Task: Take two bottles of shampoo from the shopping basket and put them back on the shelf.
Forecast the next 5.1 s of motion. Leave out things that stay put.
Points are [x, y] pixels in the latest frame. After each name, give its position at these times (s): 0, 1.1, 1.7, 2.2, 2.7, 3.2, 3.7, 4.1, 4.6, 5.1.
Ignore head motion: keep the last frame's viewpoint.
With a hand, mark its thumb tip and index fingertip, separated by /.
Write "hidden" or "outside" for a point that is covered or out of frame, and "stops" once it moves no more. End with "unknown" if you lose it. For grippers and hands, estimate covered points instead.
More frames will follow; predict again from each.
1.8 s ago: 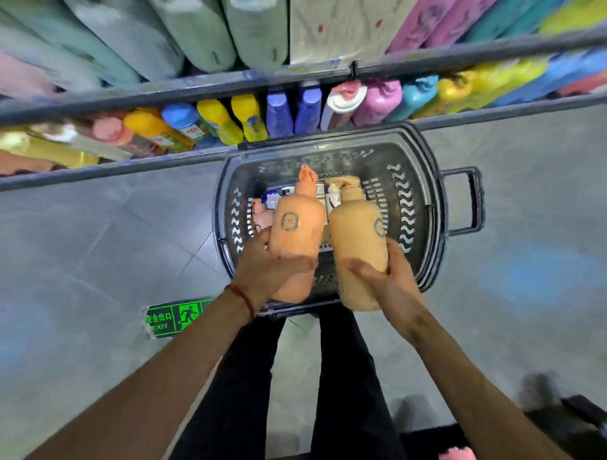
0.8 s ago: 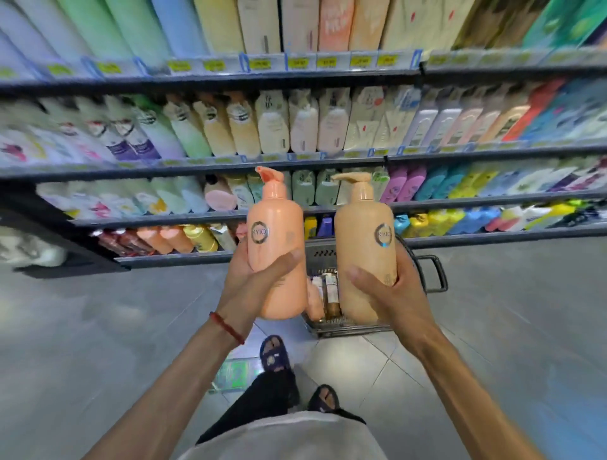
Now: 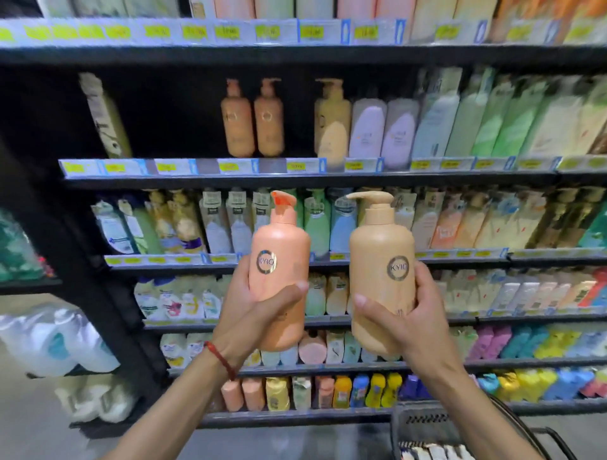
peach KYIO pump bottle: [280, 277] [235, 144] [236, 145] [240, 145] [240, 145] [262, 118] [266, 116] [270, 131] stops
beige KYIO pump bottle: [382, 280] [326, 133] [328, 137] [329, 138] [326, 139] [316, 140] stops
left hand: [303, 289]/[276, 264] [237, 142]/[227, 128] [237, 142]/[227, 130] [241, 143]/[231, 129] [245, 140]/[232, 129] [274, 122]/[250, 99] [282, 121]/[255, 99] [286, 133]/[263, 128] [284, 144]/[259, 133] [282, 145]/[259, 137]
right hand: [362, 307]/[386, 262] [271, 133]/[303, 110] [278, 141]/[309, 120] [284, 141]/[321, 120] [291, 146]/[321, 126] [315, 180]/[322, 159] stops

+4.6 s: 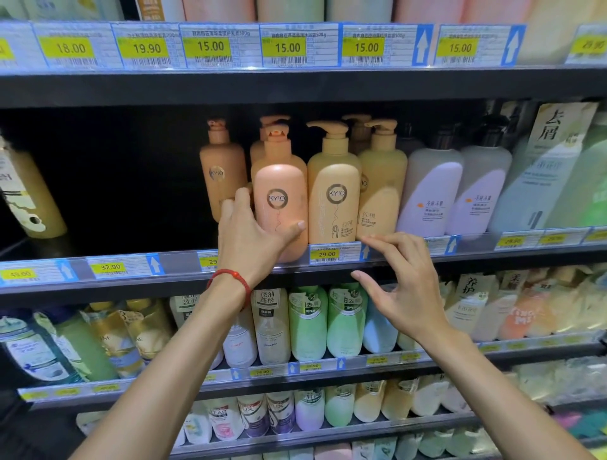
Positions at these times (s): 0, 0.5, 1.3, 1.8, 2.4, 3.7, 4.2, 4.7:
peach KYIO pump bottle: [280, 199] [277, 197] [298, 209] [298, 209] hidden hidden hidden hidden
left hand: [305, 222]/[263, 203] [301, 222]/[263, 208] [342, 458]/[323, 392] outside outside outside outside outside
right hand: [358, 268]/[367, 237] [357, 268]/[367, 236] outside/[417, 406] outside outside outside outside outside

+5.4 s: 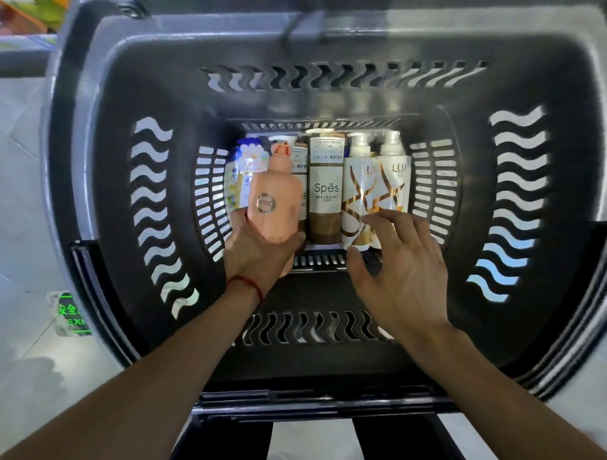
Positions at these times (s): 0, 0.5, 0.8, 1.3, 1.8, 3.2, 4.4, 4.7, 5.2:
peach KYIO pump bottle: [275, 209] [300, 207] [296, 207] [287, 234] hidden hidden hidden hidden hidden
white LUX pump bottle: [392, 185] [389, 187] [387, 191] [404, 206] hidden hidden hidden hidden hidden
left hand: [302, 234]/[255, 212] [331, 222]/[285, 210] [321, 221]/[279, 208] [325, 255]/[260, 232] unknown
right hand: [357, 246]/[370, 219] [377, 205]/[405, 192] [376, 207]/[396, 199] [404, 234]/[436, 218] unknown

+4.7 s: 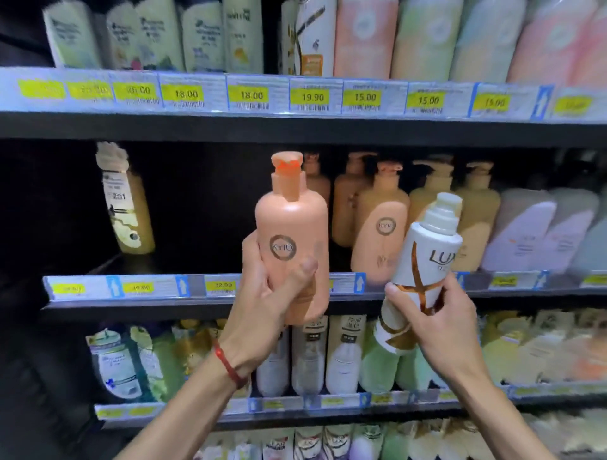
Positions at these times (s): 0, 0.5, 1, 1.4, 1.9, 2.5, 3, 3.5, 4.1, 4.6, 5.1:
peach KYIO pump bottle: [292, 247] [337, 208] [337, 224] [332, 220] [335, 224] stops
white LUX pump bottle: [417, 277] [421, 280] [424, 280] [421, 279] [415, 284] [319, 256] [286, 200] [310, 206] [306, 218] [300, 216] [279, 217]
left hand: [311, 263]/[284, 232] [358, 235]/[323, 192] [357, 243]/[323, 238] [355, 237]/[319, 240] [337, 277]/[324, 234] [309, 326]/[311, 283] [264, 253]/[251, 216] [297, 255]/[278, 222] [298, 260]/[274, 246] [302, 263]/[277, 248] [292, 310]/[271, 267]
right hand: [391, 291]/[407, 276] [394, 291]/[412, 278] [403, 286]/[415, 278] [400, 284]/[413, 277] [397, 300]/[412, 280] [298, 289]/[297, 259] [317, 287]/[323, 274] [329, 291]/[337, 277] [332, 291]/[339, 275] [331, 293]/[341, 275] [341, 319]/[349, 281]

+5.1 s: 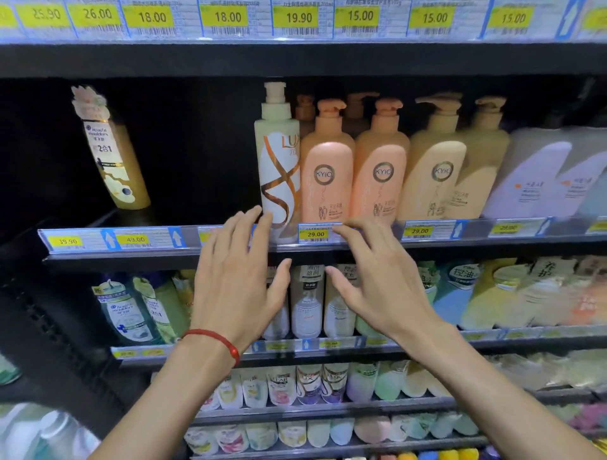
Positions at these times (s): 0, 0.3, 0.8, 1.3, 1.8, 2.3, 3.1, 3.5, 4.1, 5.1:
left hand: [285, 259]/[264, 217] [313, 331]/[303, 282] outside/[426, 458] outside outside outside outside outside outside outside
right hand: [335, 268]/[344, 231] [381, 319]/[390, 281] outside outside outside outside outside outside outside outside

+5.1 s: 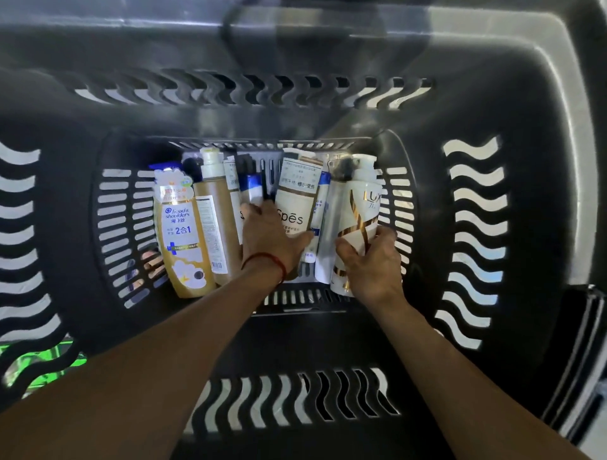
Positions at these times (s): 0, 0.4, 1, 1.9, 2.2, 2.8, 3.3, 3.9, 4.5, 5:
white LUX pump bottle: [357, 226] [361, 244] hidden hidden hidden hidden hidden hidden hidden hidden
brown Spes bottle with white label: [294, 211] [276, 236] hidden hidden hidden hidden hidden hidden hidden hidden
left hand: [311, 232]/[271, 206] [300, 267]/[260, 231] unknown
right hand: [340, 239]/[369, 228] [338, 259]/[377, 244] unknown

